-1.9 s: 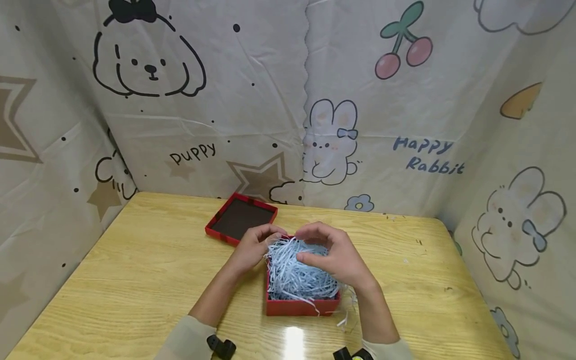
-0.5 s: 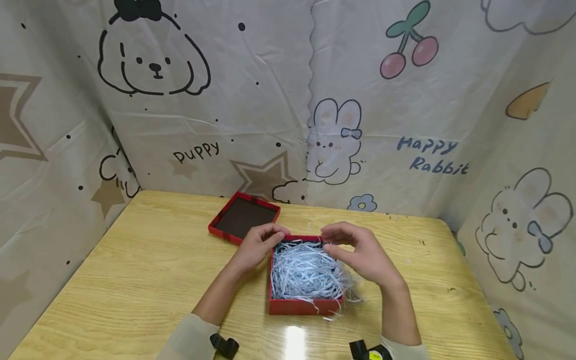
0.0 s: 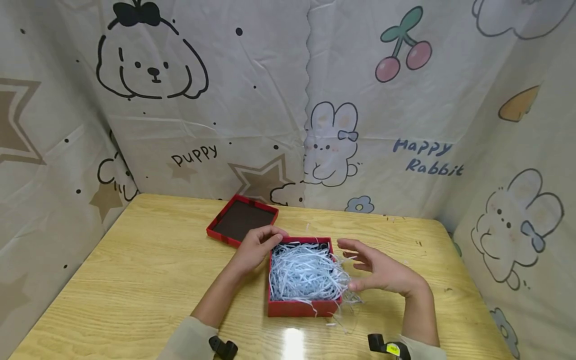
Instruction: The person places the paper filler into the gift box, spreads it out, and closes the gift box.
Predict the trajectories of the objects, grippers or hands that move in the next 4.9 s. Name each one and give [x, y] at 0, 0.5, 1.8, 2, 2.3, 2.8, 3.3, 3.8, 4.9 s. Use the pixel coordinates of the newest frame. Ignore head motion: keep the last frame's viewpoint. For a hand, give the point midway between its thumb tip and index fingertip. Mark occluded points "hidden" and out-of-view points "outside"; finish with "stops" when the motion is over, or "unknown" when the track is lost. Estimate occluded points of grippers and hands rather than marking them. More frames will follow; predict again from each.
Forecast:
light blue shredded paper filler: [307, 273] [308, 273] [293, 269] [295, 270] [297, 269] [306, 269] [288, 279] [287, 280] [300, 255]
right hand: [340, 258] [332, 267] [295, 244] [296, 245] [306, 249] [328, 235] [282, 263] [283, 264] [276, 285]

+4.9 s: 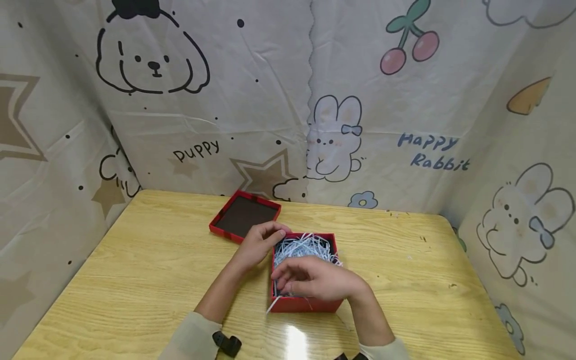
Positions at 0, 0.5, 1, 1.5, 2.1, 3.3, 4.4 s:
light blue shredded paper filler: [303, 251] [298, 264] [303, 269] [307, 267] [302, 269] [290, 275] [295, 274]
right hand: [279, 281] [285, 268] [312, 246] [345, 233] [327, 242] [280, 267] [288, 245]

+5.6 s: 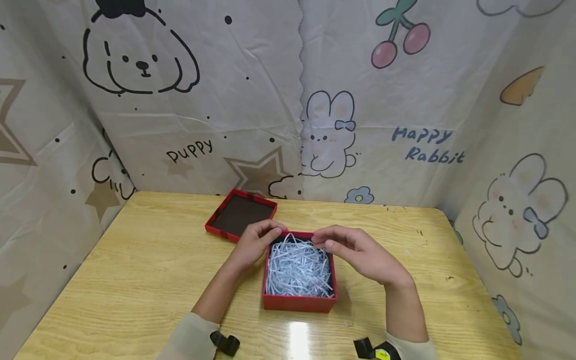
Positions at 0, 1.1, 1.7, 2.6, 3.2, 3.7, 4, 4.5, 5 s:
light blue shredded paper filler: [298, 269] [289, 273] [293, 258] stops
red gift box lid with ribbon bow: [240, 216] [240, 216] [240, 216] [242, 218] [243, 219] [243, 220] [249, 218] [254, 212] [255, 196]
red square gift box base: [300, 277] [299, 278] [300, 277] [294, 272] [294, 272] [294, 272] [293, 269] [297, 265] [290, 269]
left hand: [284, 228] [283, 228] [283, 227] [214, 211] [213, 215] [213, 215] [220, 216] [226, 214] [226, 203]
right hand: [317, 239] [281, 265] [318, 230] [302, 219] [287, 221] [288, 218] [284, 218] [283, 214] [285, 199]

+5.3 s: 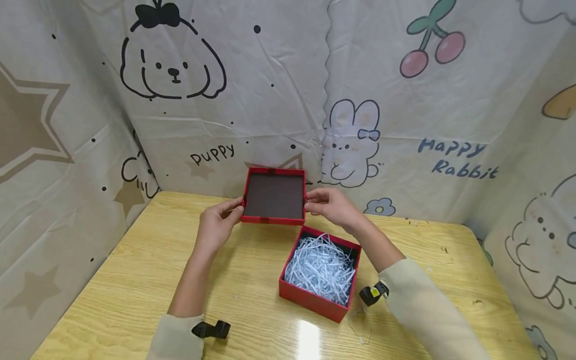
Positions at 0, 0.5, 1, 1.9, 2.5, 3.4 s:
red gift box lid with ribbon bow: [275, 196] [299, 194] [325, 202] [327, 236] [318, 252] [322, 264]
left hand: [244, 203] [265, 204] [287, 209] [304, 230] [294, 258] [295, 271]
right hand: [304, 202] [328, 207] [356, 222] [362, 242] [346, 279] [346, 290]

